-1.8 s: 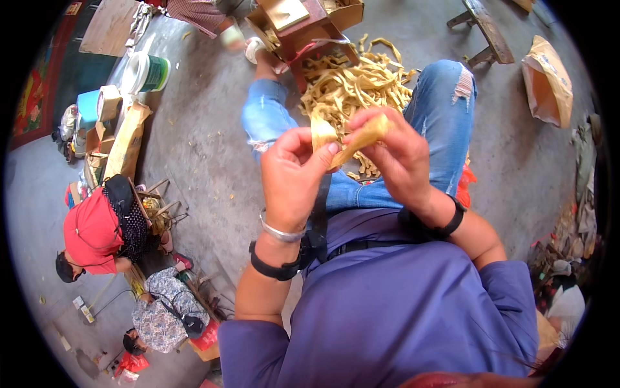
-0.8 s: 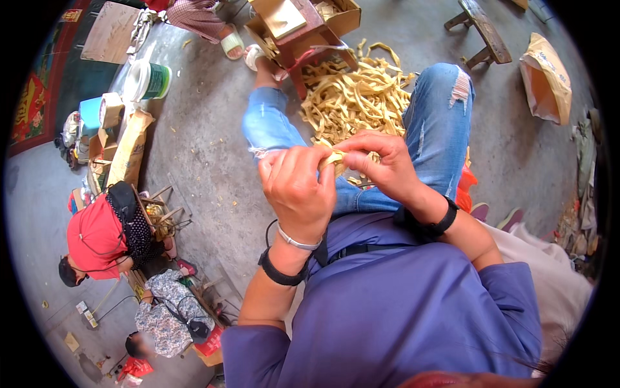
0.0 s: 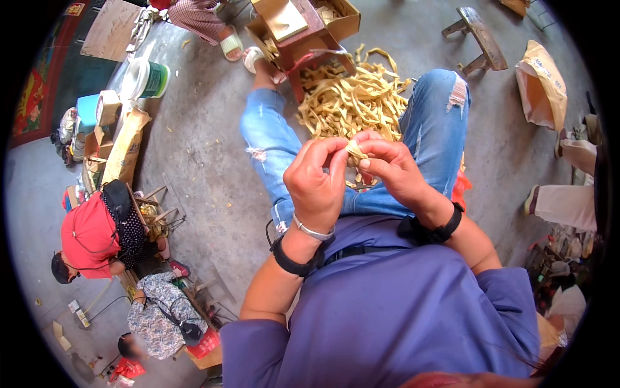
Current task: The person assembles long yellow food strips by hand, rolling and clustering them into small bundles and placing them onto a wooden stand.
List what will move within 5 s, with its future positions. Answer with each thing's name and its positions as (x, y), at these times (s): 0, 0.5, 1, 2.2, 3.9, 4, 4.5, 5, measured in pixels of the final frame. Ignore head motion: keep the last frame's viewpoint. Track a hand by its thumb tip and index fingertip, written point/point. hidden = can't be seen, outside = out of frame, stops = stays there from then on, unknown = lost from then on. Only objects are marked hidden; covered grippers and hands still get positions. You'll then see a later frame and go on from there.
long yellow food strip: (355, 151) (349, 142) (349, 146) (330, 142) (309, 56) (307, 50) (282, 26) (278, 18)
left hand: (344, 149)/(341, 141) (357, 156)/(343, 129) (342, 143)/(329, 143) (352, 151)/(348, 134) (288, 63)/(288, 58) (303, 54)/(303, 45) (271, 26)/(273, 28) (265, 22)/(270, 21)
right hand: (361, 164)/(350, 155) (362, 157)/(343, 140) (356, 157)/(356, 148) (355, 157)/(348, 158) (328, 49)/(335, 53) (314, 49)/(319, 54) (297, 18)/(298, 18) (293, 8)/(291, 8)

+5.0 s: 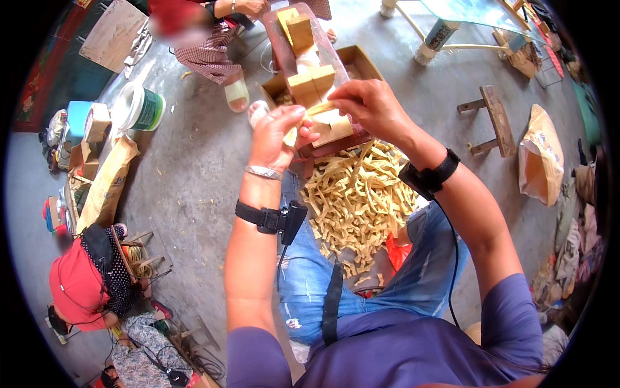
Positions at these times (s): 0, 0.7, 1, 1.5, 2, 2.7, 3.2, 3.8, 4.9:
long yellow food strip: (316, 110) (362, 203) (413, 298) (397, 364) (382, 328) (369, 332) (381, 327) (382, 328) (376, 316)
left hand: (298, 111)/(303, 109) (350, 177)/(375, 186) (411, 302)/(421, 293) (383, 355)/(378, 347) (362, 318)/(361, 311) (367, 341)/(369, 345) (369, 327)/(368, 334) (380, 329)/(375, 331) (364, 319)/(359, 317)
right hand: (339, 103)/(334, 99) (380, 222)/(371, 213) (428, 311)/(438, 312) outside (408, 335)/(408, 328) (377, 338)/(376, 321) (387, 331)/(379, 330) (391, 330)/(381, 326) (387, 317)/(386, 306)

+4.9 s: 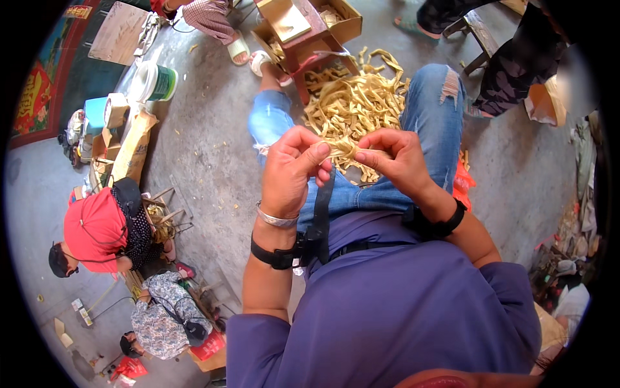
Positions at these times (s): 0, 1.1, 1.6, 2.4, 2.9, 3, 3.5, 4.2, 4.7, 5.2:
long yellow food strip: (343, 150) (340, 149) (360, 140) (337, 103) (295, 36) (289, 24) (290, 19) (332, 7) (322, 119) (339, 170)
left hand: (324, 142)/(322, 146) (358, 161)/(358, 135) (340, 143)/(336, 136) (328, 93)/(338, 96) (272, 41)/(279, 39) (267, 30)/(274, 29) (271, 28)/(275, 25) (288, 53)/(305, 50) (308, 94)/(331, 94) (323, 139)/(335, 128)
right hand: (358, 157)/(358, 150) (356, 157)/(358, 157) (381, 143)/(376, 145) (357, 101)/(357, 100) (315, 32)/(313, 27) (305, 15)/(304, 14) (305, 11)/(305, 10) (327, 4)/(328, 5) (354, 181)/(337, 174) (373, 194)/(370, 185)

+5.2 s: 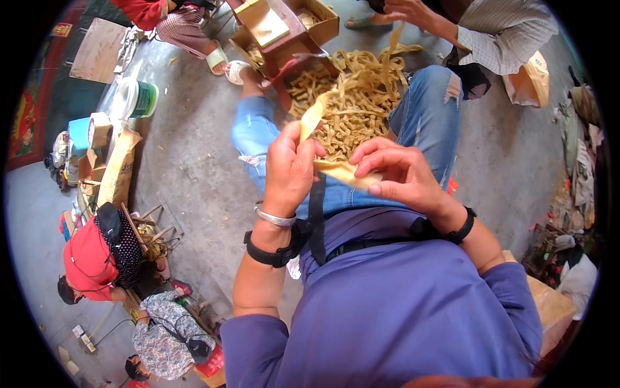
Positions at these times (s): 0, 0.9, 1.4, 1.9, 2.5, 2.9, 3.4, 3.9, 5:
long yellow food strip: (329, 168) (341, 137) (343, 128) (338, 127) (335, 127) (334, 121) (342, 123) (348, 138) (341, 115)
left hand: (310, 138)/(321, 127) (331, 112)/(333, 104) (331, 138)/(330, 133) (334, 123)/(334, 116) (333, 126)/(331, 122) (333, 123)/(324, 116) (341, 125)/(334, 118) (340, 137)/(335, 131) (346, 123)/(333, 114)
right hand: (366, 189)/(363, 181) (359, 149)/(356, 140) (347, 123)/(342, 124) (341, 139)/(339, 131) (342, 133)/(337, 128) (342, 128)/(339, 119) (348, 130)/(345, 118) (354, 149)/(350, 142) (360, 129)/(346, 116)

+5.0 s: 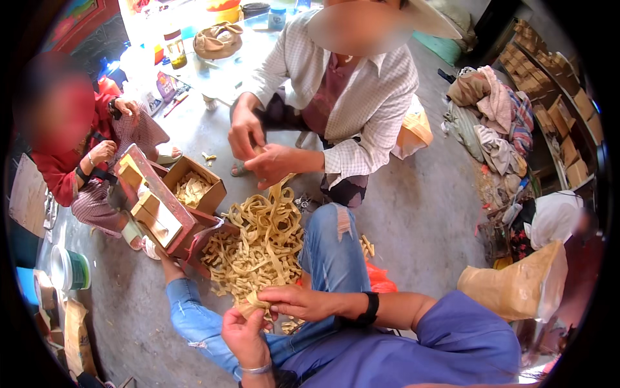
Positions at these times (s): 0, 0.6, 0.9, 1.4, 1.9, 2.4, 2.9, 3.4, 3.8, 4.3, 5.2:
long yellow food strip: (254, 305) (259, 286) (261, 288) (259, 293) (260, 300) (261, 302) (255, 296) (253, 277) (235, 279) (217, 274) (160, 222)
left hand: (260, 310)/(247, 304) (242, 289)/(245, 286) (248, 290)/(248, 286) (242, 299)/(240, 294) (265, 309)/(257, 297) (244, 301)/(254, 298) (260, 301)/(250, 290) (222, 298)/(215, 292) (226, 290)/(221, 291) (214, 278)/(213, 274) (150, 232)/(152, 227)
right hand: (273, 309)/(258, 304) (274, 290)/(267, 284) (272, 294)/(274, 285) (275, 290)/(280, 294) (275, 295)/(275, 294) (274, 290)/(274, 286) (260, 295)/(262, 291) (260, 269)/(257, 270) (245, 276)/(244, 275) (221, 276)/(222, 274) (168, 211)/(166, 208)

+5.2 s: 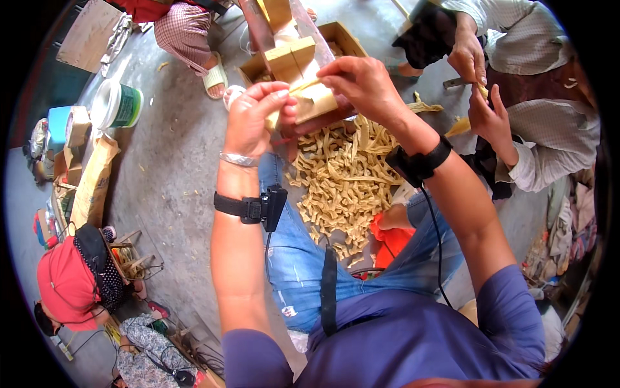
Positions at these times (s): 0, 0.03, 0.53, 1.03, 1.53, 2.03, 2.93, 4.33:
long yellow food strip: (304, 86) (304, 86) (329, 84) (397, 273) (375, 272) (398, 293) (395, 293) (386, 273)
left hand: (281, 92)/(285, 86) (280, 91)/(285, 86) (273, 102)/(291, 101) (393, 201)/(403, 198) (373, 259)/(371, 253) (385, 305)/(386, 303) (380, 286)/(377, 286) (378, 267)/(377, 267)
right hand: (329, 78)/(324, 72) (328, 78)/(323, 72) (333, 81)/(331, 76) (389, 268)/(406, 267) (402, 288)/(400, 280) (409, 280)/(411, 270) (403, 301)/(394, 296) (390, 282)/(385, 258)

